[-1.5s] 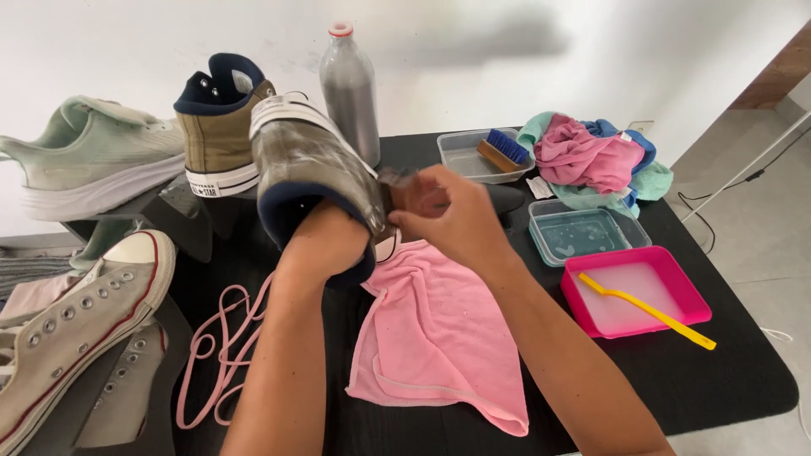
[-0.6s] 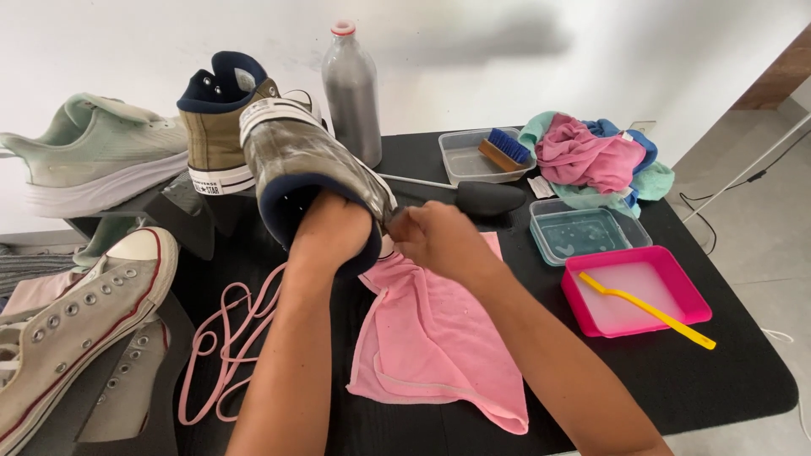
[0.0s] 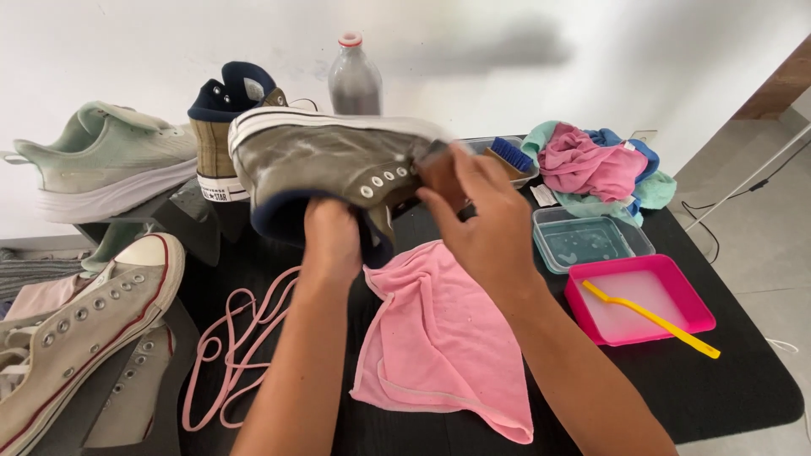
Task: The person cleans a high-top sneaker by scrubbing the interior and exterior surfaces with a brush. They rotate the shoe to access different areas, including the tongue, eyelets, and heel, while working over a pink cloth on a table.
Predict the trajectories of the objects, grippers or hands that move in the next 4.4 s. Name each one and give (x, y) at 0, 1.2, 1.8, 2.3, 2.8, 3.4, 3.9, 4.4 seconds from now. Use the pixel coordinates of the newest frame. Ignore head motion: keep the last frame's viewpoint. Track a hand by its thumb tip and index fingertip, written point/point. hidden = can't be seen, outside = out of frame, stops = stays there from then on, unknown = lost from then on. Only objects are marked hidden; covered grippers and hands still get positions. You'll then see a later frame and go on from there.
olive high-top sneaker: (336, 171) (407, 253) (418, 277) (413, 272) (400, 272) (401, 280) (437, 341) (439, 312)
wooden brush with dark bristles: (437, 174) (472, 248) (457, 254) (458, 244) (457, 246) (467, 246) (485, 255) (487, 275)
left hand: (367, 203)/(378, 194) (394, 237)/(422, 221) (421, 224)/(406, 262) (388, 260)/(378, 276) (367, 255)/(375, 243) (384, 251)/(392, 248) (434, 274)/(424, 279) (418, 368)/(421, 389)
right hand: (417, 195)/(446, 148) (482, 260)/(458, 225) (468, 267)/(452, 236) (448, 264)/(452, 232) (444, 254)/(455, 227) (450, 253)/(466, 225) (474, 262)/(473, 227) (482, 300)/(478, 269)

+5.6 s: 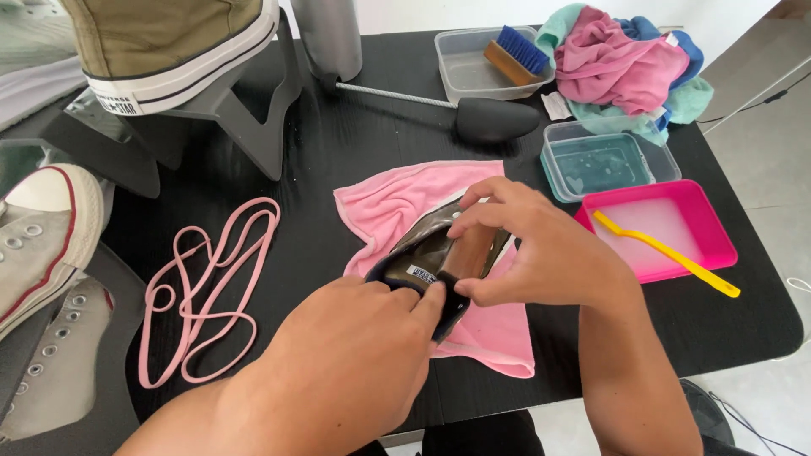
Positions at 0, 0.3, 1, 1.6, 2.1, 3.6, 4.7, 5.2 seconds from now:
wooden brush with dark bristles: (471, 250) (493, 211) (479, 219) (477, 225) (492, 217) (458, 240) (466, 248) (468, 253)
left hand: (421, 342)/(436, 282) (389, 336)/(412, 326) (416, 334)/(401, 339) (418, 345)/(426, 281) (407, 355)/(407, 348) (427, 382)/(433, 301) (459, 402)/(429, 307) (463, 396)/(428, 300)
right hand: (467, 289)/(453, 241) (486, 249)/(476, 212) (476, 249)/(462, 217) (464, 248)/(462, 216) (476, 233)/(483, 201) (432, 269)/(444, 230) (453, 283)/(445, 243) (461, 286)/(443, 245)

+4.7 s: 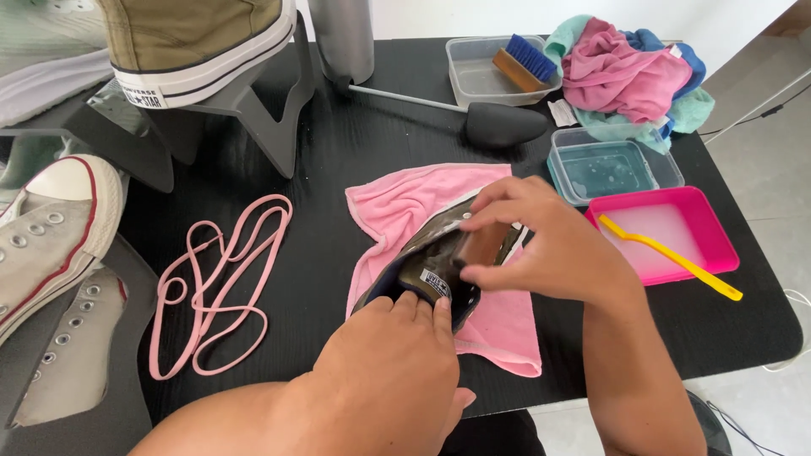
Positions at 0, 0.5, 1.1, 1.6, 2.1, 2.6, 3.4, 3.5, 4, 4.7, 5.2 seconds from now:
olive high-top sneaker: (428, 266) (429, 265) (425, 266) (426, 262) (419, 259) (422, 262) (411, 266) (411, 266) (417, 266) (417, 266) (427, 264)
wooden brush with dark bristles: (480, 246) (482, 251) (466, 244) (472, 245) (464, 236) (470, 224) (466, 241) (469, 233) (471, 236) (477, 224) (482, 227)
left hand: (470, 398)/(441, 304) (475, 391)/(441, 297) (406, 325)/(413, 252) (386, 260)/(386, 271) (405, 281)/(367, 283) (404, 291)/(367, 293) (410, 345)/(364, 308) (410, 338)/(369, 300) (427, 350)/(374, 295) (432, 373)/(416, 297) (442, 392)/(408, 315)
right hand: (467, 280)/(460, 241) (475, 283)/(458, 243) (455, 279)/(449, 235) (463, 280)/(457, 235) (449, 267)/(454, 225) (444, 254)/(453, 214) (441, 271)/(450, 230) (444, 268)/(453, 230) (444, 268)/(454, 234) (448, 244)/(471, 218) (455, 251)/(469, 218)

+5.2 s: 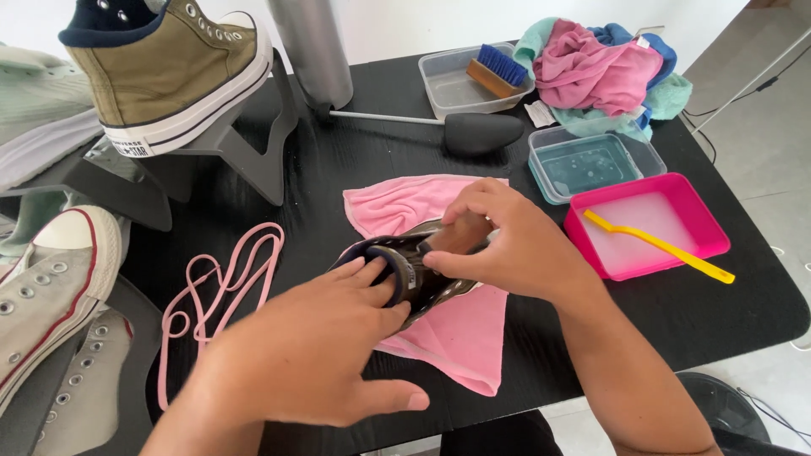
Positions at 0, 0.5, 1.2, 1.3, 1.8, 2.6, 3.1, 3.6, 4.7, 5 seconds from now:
olive high-top sneaker: (403, 277) (399, 281) (415, 283) (415, 284) (412, 282) (408, 281) (404, 282) (405, 280) (416, 282) (417, 286)
wooden brush with dark bristles: (456, 236) (453, 234) (461, 237) (459, 236) (457, 242) (452, 240) (445, 245) (459, 249) (463, 232) (472, 225)
left hand: (424, 401)/(391, 328) (412, 357)/(376, 281) (453, 410)/(426, 293) (447, 403)/(422, 294) (438, 396)/(420, 291) (441, 408)/(423, 283) (441, 409)/(424, 283) (440, 406)/(422, 285) (400, 337)/(384, 291) (384, 278)/(395, 265)
right hand: (432, 262)/(443, 228) (431, 258)/(446, 225) (437, 265)/(448, 226) (434, 264)/(446, 227) (430, 267)/(446, 233) (433, 263)/(444, 228) (430, 271)/(441, 234) (440, 277)/(448, 242) (438, 257)/(461, 229) (447, 246)/(465, 218)

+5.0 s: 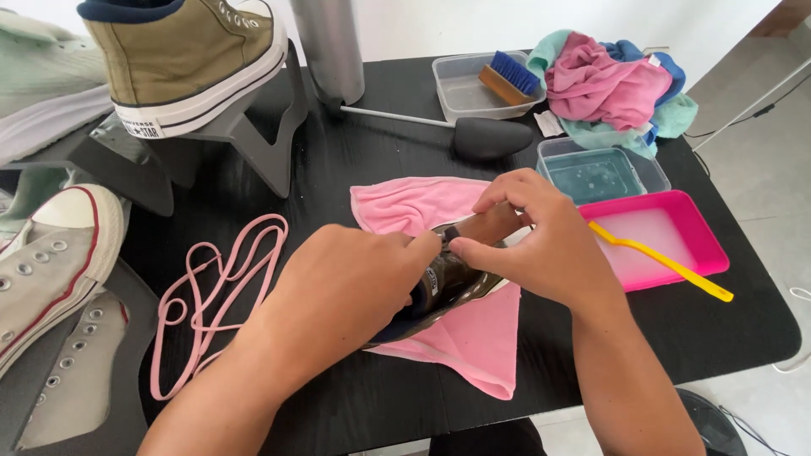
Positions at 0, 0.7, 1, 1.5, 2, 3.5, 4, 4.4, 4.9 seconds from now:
olive high-top sneaker: (424, 286) (420, 293) (419, 294) (418, 273) (416, 272) (410, 270) (414, 264) stops
wooden brush with dark bristles: (483, 228) (497, 250) (489, 252) (482, 242) (475, 239) (467, 243) (466, 240) (469, 228) (472, 232)
left hand: (391, 276)/(403, 264) (434, 263)/(392, 256) (427, 258)/(388, 257) (414, 234)/(380, 243) (406, 234)/(364, 248) (407, 230)/(351, 243) (407, 219)/(358, 235) (406, 218)/(359, 236) (401, 225)/(357, 243)
right hand: (456, 247)/(476, 221) (500, 258)/(497, 233) (478, 292)/(495, 251) (469, 285)/(487, 248) (468, 287)/(477, 244) (460, 284)/(467, 251) (454, 283)/(465, 252) (460, 285)/(472, 238) (465, 278)/(464, 236)

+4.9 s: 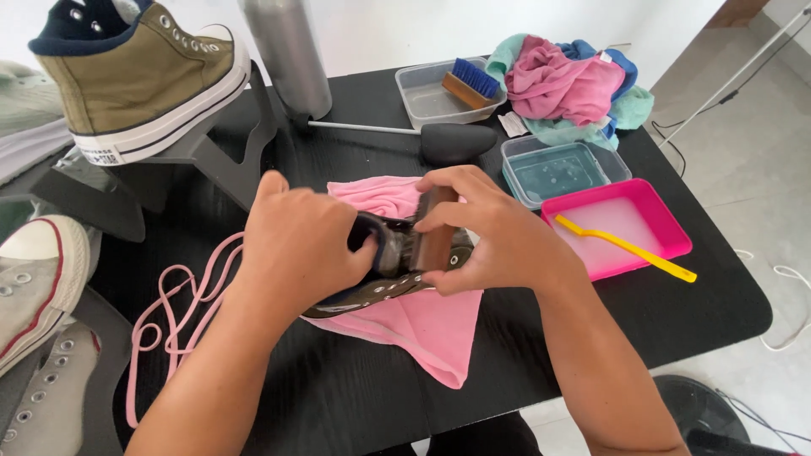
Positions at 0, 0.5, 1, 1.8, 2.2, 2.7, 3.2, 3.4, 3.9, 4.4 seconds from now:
olive high-top sneaker: (384, 269) (387, 266) (393, 267) (384, 271) (398, 277) (339, 266) (345, 266) (341, 270) stops
wooden brush with dark bristles: (432, 231) (413, 204) (414, 218) (431, 226) (480, 192) (411, 225) (393, 222) (369, 274) (369, 261) (367, 275)
left hand: (364, 230)/(320, 250) (368, 255)/(336, 262) (362, 271)/(341, 274) (365, 284)/(351, 312) (362, 295)/(363, 301) (319, 264)/(323, 268) (353, 259)/(349, 280) (340, 250)/(341, 275) (346, 253)/(352, 272) (344, 256)/(351, 269)
right hand: (429, 276)/(424, 235) (399, 232)/(417, 188) (394, 248)/(407, 203) (424, 255)/(420, 214) (464, 210)/(467, 179) (397, 268)/(400, 213) (386, 272)/(389, 197) (365, 331)/(353, 234) (361, 309)/(352, 231) (362, 327)/(343, 251)

